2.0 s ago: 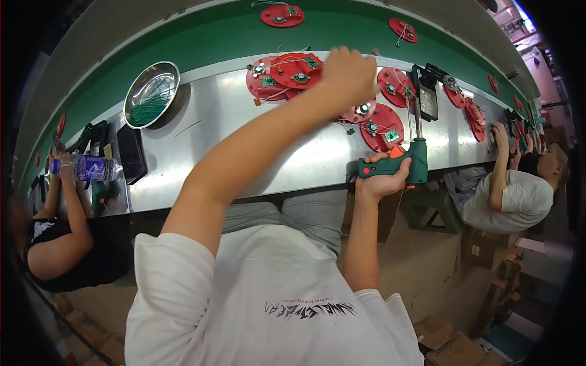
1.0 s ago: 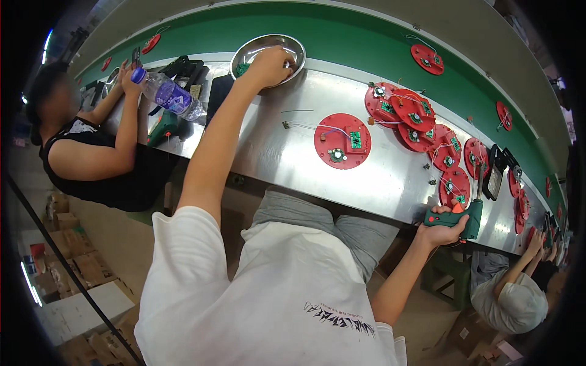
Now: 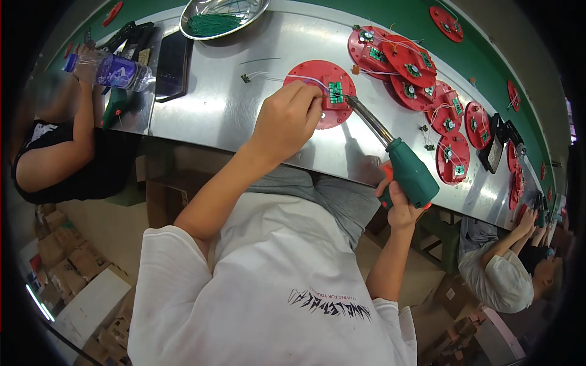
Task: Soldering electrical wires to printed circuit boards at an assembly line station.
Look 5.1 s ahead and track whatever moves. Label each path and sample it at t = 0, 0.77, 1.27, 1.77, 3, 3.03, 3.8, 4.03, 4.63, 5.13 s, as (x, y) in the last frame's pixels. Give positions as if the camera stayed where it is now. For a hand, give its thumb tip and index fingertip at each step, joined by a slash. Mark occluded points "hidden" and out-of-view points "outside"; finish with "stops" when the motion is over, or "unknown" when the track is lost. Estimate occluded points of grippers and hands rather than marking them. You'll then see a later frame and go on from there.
green soldering gun: (408, 172) (407, 163) (411, 166) (409, 163) (447, 180) (446, 178) (417, 150) (409, 149) (424, 149) (444, 157)
red disc with circuit board: (320, 93) (320, 93) (320, 93) (320, 93) (324, 81) (325, 80) (318, 81) stops
left hand: (318, 100)/(319, 94) (320, 98)/(319, 94) (320, 100)/(321, 95) (319, 99)/(323, 95) (311, 97)/(317, 56) (308, 95)/(316, 57) (313, 86)/(316, 82) (321, 89)/(319, 87) (323, 89)/(323, 85) (323, 89)/(318, 90)
right hand: (393, 181)/(395, 159) (388, 177)/(388, 159) (392, 177)/(394, 157) (391, 177)/(391, 154) (436, 184)/(438, 162) (434, 184)/(437, 161) (399, 163)/(401, 136) (391, 161)/(389, 142) (407, 160)/(407, 135) (439, 162)/(425, 147)

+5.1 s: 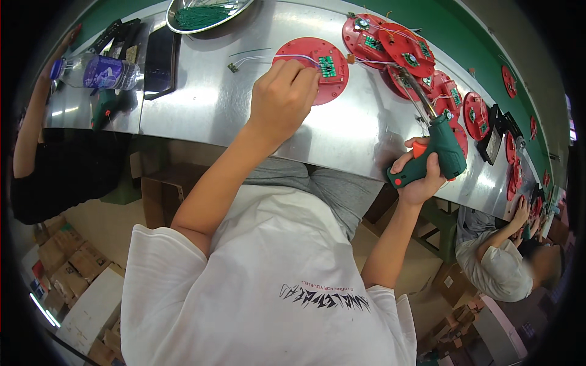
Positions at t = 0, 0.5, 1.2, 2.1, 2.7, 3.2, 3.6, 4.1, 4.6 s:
green soldering gun: (443, 148) (445, 150) (455, 173) (458, 172) (458, 168) (458, 166) (455, 164) (409, 161) (409, 160)
red disc with circuit board: (311, 70) (317, 70) outside stops
red disc with circuit board: (407, 49) (407, 49) (402, 50) (326, 82) stops
thin white wire: hidden hidden hidden hidden hidden hidden outside (334, 79) (334, 83)
left hand: (317, 78)/(311, 80) (317, 78)/(309, 66) (413, 61)/(411, 41) (225, 12)/(225, 12) outside (239, 6)/(238, 4) outside (325, 87)/(327, 80) (326, 87)/(327, 81)
right hand: (438, 154)/(423, 138) (437, 154)/(424, 138) (453, 174)/(444, 154) (457, 173)/(443, 152) (457, 168)/(442, 149) (455, 168)/(442, 148) (451, 166)/(437, 145) (390, 170)/(392, 151) (388, 172)/(389, 150)

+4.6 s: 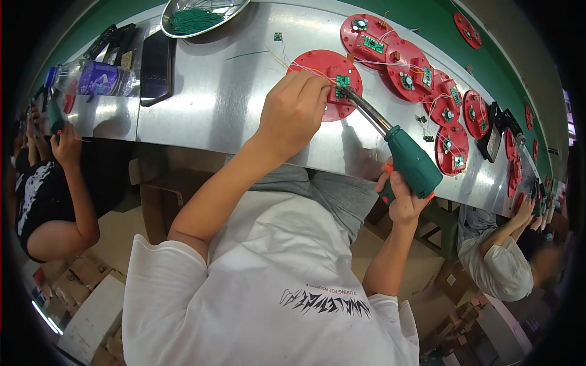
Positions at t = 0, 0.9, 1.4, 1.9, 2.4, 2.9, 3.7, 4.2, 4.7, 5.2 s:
green soldering gun: (411, 162) (418, 166) (410, 164) (432, 168) (449, 156) (458, 182) (457, 185) (455, 187) (459, 182) (460, 180)
red disc with circuit board: (324, 85) (324, 85) (324, 85) (324, 85) (324, 85) outside (489, 33) stops
red disc with circuit board: (409, 70) (409, 70) (409, 70) (409, 70) (409, 70) (409, 70) (410, 75) (345, 90) (316, 93) (316, 93)
left hand: (325, 90)/(326, 84) (324, 94)/(330, 84) (324, 94)/(329, 86) (325, 96)/(330, 88) (320, 78)/(320, 61) (427, 2)/outside (408, 83)/(420, 61) (344, 109)/(352, 84) (315, 86)/(310, 77) (239, 5)/(235, 4)
right hand: (390, 175)/(390, 153) (398, 175)/(403, 150) (390, 174)/(393, 156) (414, 176)/(416, 150) (442, 160)/(430, 141) (455, 182)/(448, 160) (454, 183)/(445, 163) (451, 185)/(442, 163) (456, 181)/(445, 159) (457, 180)/(446, 159)

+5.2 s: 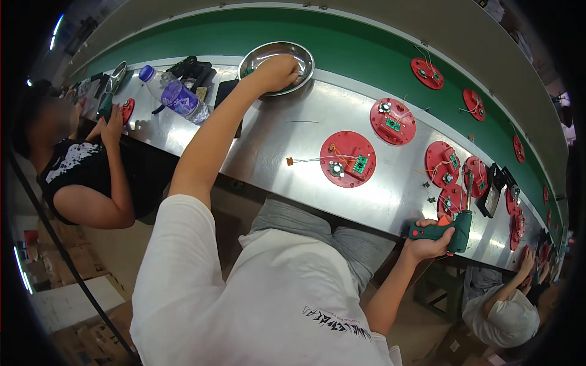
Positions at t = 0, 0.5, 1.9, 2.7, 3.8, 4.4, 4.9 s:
green soldering gun: (457, 231) (454, 225) (404, 223) (419, 225) (405, 223) (420, 228) (435, 227)
thin white wire: hidden (293, 50) (353, 160) (353, 159) hidden (351, 160) hidden
left hand: (295, 76)/(292, 74) (292, 46)/(291, 48) (347, 164)/(347, 160) (347, 163)/(349, 159) unknown
right hand: (454, 230)/(445, 214) (450, 224)/(443, 210) (388, 232)/(390, 216) (405, 230)/(409, 211) (387, 232)/(390, 215) (405, 233)/(410, 214) (423, 230)/(428, 212)

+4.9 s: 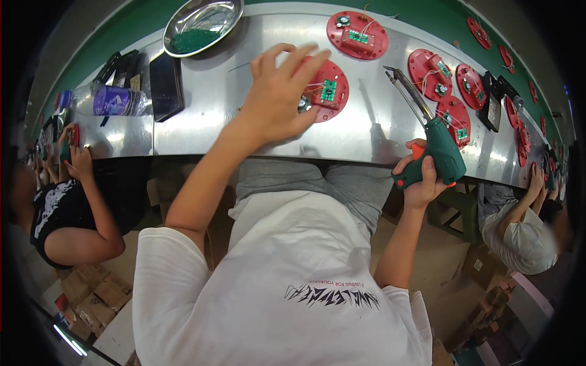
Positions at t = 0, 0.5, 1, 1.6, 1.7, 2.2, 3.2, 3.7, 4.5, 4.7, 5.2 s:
green soldering gun: (441, 151) (458, 150) (455, 148) (457, 147) (458, 149) (457, 147) (443, 149) (417, 145) (428, 140) (425, 142) (416, 137)
red disc with circuit board: (318, 91) outside stops
red disc with circuit board: (357, 35) (360, 34) (331, 83) (325, 84) (325, 84) (325, 84) (325, 84) (325, 84) (325, 84) (325, 84) (315, 79)
thin white wire: hidden hidden hidden hidden hidden (214, 29) (264, 67) (332, 83) (333, 87) (329, 87) hidden
left hand: (315, 103)/(327, 65) (347, 38)/(367, 25) (344, 83)/(322, 78) (233, 17)/(235, 11) (228, 4)/outside (207, 28)/(208, 24) (263, 53)/(279, 44) (326, 92)/(326, 88) (329, 94)/(324, 94) (325, 95)/(323, 91) (291, 82)/(295, 69)
right hand: (428, 157)/(429, 134) (452, 149)/(445, 133) (448, 148)/(442, 132) (452, 149)/(443, 133) (453, 148)/(443, 133) (453, 148)/(444, 133) (433, 155)/(428, 133) (400, 155)/(399, 136) (413, 150)/(411, 126) (411, 152)/(408, 129) (398, 144)/(393, 140)

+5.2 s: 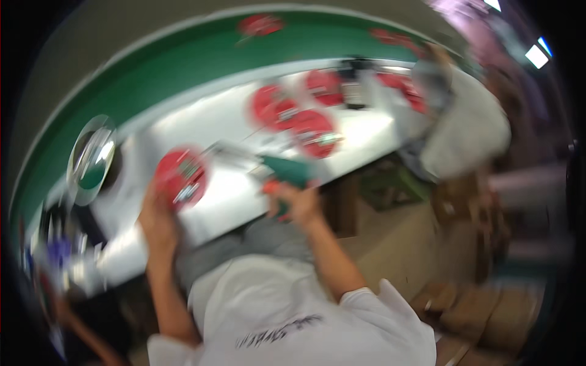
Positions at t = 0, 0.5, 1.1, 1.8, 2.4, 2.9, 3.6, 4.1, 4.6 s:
green soldering gun: (286, 172) (268, 177) (269, 185) (269, 175) (315, 154) (364, 160) (360, 152) stops
red disc with circuit board: (181, 178) (176, 183) (181, 178) (181, 178) (181, 178) (190, 138) (180, 53) stops
red disc with circuit board: (275, 107) (275, 107) (275, 107) (275, 107) (275, 107) (275, 107) (199, 170) (181, 191) (181, 191)
left hand: (164, 192)/(164, 177) (164, 189)/(164, 179) (184, 185)/(183, 183) (186, 186)/(184, 180) (185, 182)/(184, 178) (195, 142)/(190, 119) (196, 165)/(195, 150) (107, 159)/(105, 157) (79, 143)/(79, 140)
right hand: (273, 189)/(269, 187) (261, 194)/(256, 188) (260, 202)/(254, 192) (263, 199)/(254, 183) (309, 164)/(294, 151) (362, 160)/(341, 149) (358, 150)/(337, 143) stops

